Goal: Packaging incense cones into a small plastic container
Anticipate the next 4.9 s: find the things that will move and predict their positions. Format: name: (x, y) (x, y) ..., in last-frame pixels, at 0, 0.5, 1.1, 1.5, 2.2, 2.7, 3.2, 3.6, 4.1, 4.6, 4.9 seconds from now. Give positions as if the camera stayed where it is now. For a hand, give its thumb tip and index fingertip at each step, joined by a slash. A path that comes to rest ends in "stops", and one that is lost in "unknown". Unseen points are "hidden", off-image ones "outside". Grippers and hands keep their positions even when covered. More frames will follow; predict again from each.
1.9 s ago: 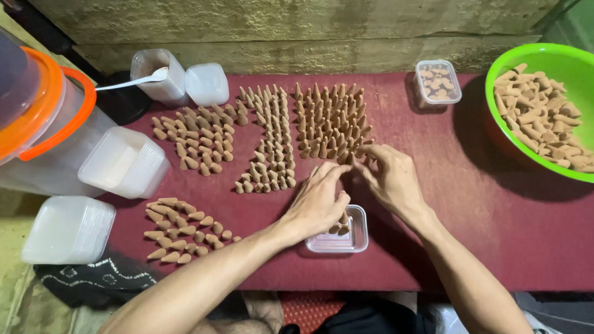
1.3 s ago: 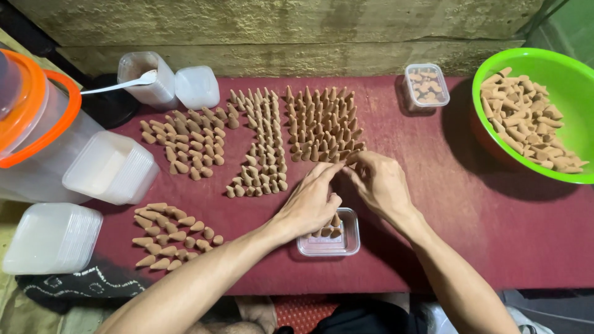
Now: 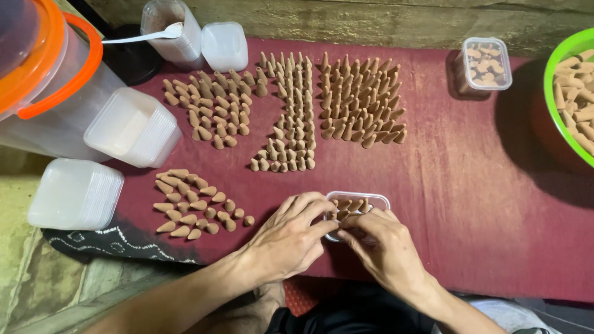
brown incense cone: hidden hidden (367, 139) (367, 147) (375, 210) (346, 226) (344, 226) (345, 226) (345, 226) hidden hidden
left hand: (319, 239)/(335, 224) (315, 240)/(329, 224) (341, 200)/(354, 183) (338, 201)/(354, 184) (332, 245)/(359, 215) (323, 250)/(338, 229) (320, 243)/(333, 231) (322, 246)/(335, 227) (320, 246)/(335, 226) (329, 194)/(341, 165) (337, 169)/(342, 132)
right hand: (339, 236)/(342, 228) (335, 234)/(336, 226) (372, 150)/(373, 136) (371, 156)/(373, 147) (369, 225)/(373, 215) (348, 235)/(346, 226) (342, 233)/(338, 225) (341, 234)/(341, 228) (344, 238)/(347, 227) (364, 156)/(366, 143) (360, 141)/(356, 126)

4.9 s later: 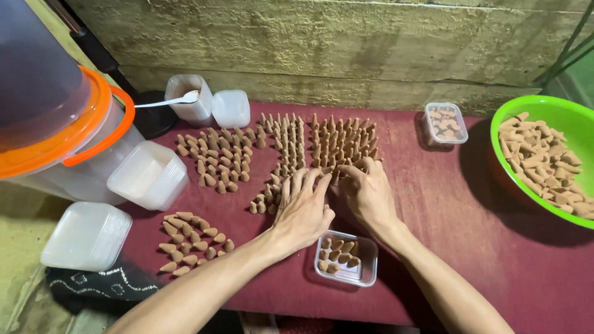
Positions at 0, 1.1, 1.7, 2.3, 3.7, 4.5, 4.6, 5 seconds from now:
brown incense cone: (336, 173) (334, 184) (343, 203) (349, 239) (343, 267) hidden hidden hidden
left hand: (326, 210)/(329, 178) (330, 207)/(333, 184) (332, 221)/(343, 197) (337, 247)/(348, 231) (336, 286)/(340, 265) (336, 209)/(343, 191) (338, 202)/(344, 185) (336, 202)/(344, 182)
right hand: (346, 186)/(341, 173) (340, 187)/(339, 181) (348, 202)/(343, 195) (354, 241)/(356, 233) (346, 273)/(347, 266) (355, 198)/(357, 190) (353, 192)/(353, 184) (349, 188)/(349, 180)

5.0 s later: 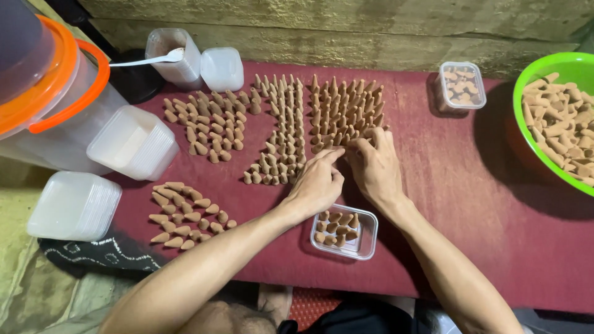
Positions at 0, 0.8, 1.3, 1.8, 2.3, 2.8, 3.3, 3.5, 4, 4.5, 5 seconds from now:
brown incense cone: (345, 148) (352, 200) (360, 245) (355, 248) stops
brown incense cone: hidden hidden hidden hidden hidden hidden (374, 146) (374, 146) (372, 148) (371, 164) (371, 188)
left hand: (336, 172)/(345, 150) (341, 205)/(354, 197) (350, 249)/(360, 243) (351, 261)/(353, 242) (349, 260)/(350, 240) (351, 209)/(351, 186) (362, 185)/(368, 153) (364, 184)/(368, 152) (362, 187)/(364, 152) (365, 187)/(373, 158) (366, 195)/(376, 182)
right hand: (350, 157)/(351, 148) (356, 203)/(358, 196) (363, 250)/(367, 246) (354, 252)/(359, 245) (353, 252)/(357, 246) (376, 178)/(380, 167) (374, 155)/(378, 149) (373, 155)/(376, 152) (373, 157)/(372, 155) (378, 162)/(378, 160) (377, 186)/(381, 178)

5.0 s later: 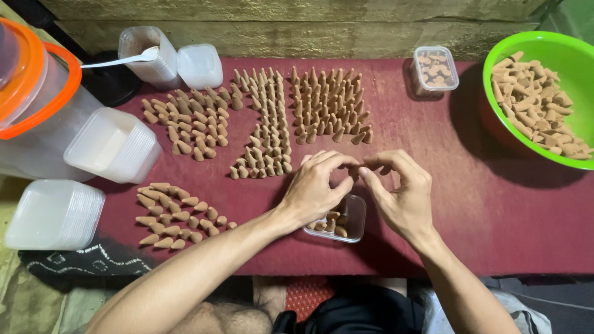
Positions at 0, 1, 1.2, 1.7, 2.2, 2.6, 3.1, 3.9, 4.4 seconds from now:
brown incense cone: (355, 172) (341, 137) (339, 136) hidden hidden hidden hidden hidden hidden
tan incense cone: hidden hidden hidden hidden hidden hidden (199, 139) (290, 187) (328, 192)
tan incense cone: hidden hidden hidden hidden hidden hidden (215, 136) (343, 183) (374, 215)
left hand: (351, 179)/(359, 165) (308, 179)/(308, 156) (292, 183)/(290, 158) (264, 189)/(261, 164) (217, 170)/(205, 147) (202, 161)/(194, 146) (204, 160)/(202, 141) (292, 194)/(294, 176) (332, 198)/(343, 177)
right hand: (360, 168)/(364, 161) (350, 142)/(351, 137) (350, 140)/(353, 134) (310, 158)/(308, 149) (238, 171)/(238, 160) (215, 160)/(215, 152) (228, 157)/(224, 149) (352, 191)/(347, 180) (361, 227)/(370, 210)

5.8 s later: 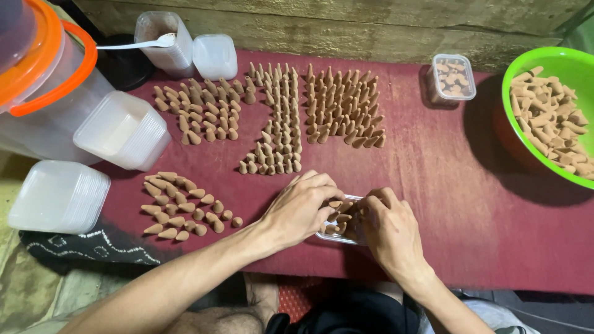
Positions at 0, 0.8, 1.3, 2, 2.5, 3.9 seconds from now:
tan incense cone: (335, 203) (333, 204) (331, 203) (331, 203) (327, 192) (333, 223)
left hand: (333, 209)/(342, 197) (330, 210)/(341, 195) (326, 207)/(339, 195) (326, 213)/(336, 202) (326, 203)/(335, 188) (337, 243)/(333, 224)
right hand: (361, 216)/(363, 210) (363, 214)/(364, 212) (364, 219)/(364, 206) (366, 225)/(363, 213) (344, 218)/(344, 206) (336, 234)/(341, 225)

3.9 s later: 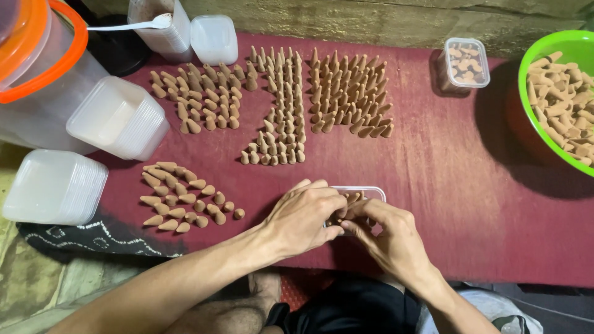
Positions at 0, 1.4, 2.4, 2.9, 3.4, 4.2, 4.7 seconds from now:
left hand: (341, 236)/(338, 217) (335, 225)/(333, 213) (338, 224)/(329, 217) (337, 230)/(335, 216) (343, 232)/(339, 220) (338, 229)/(334, 220) (338, 228)/(336, 221)
right hand: (342, 227)/(346, 218) (344, 215)/(347, 209) (343, 217)/(348, 208) (345, 223)/(349, 210) (356, 221)/(355, 211) (366, 213)/(362, 200) (375, 225)/(372, 203)

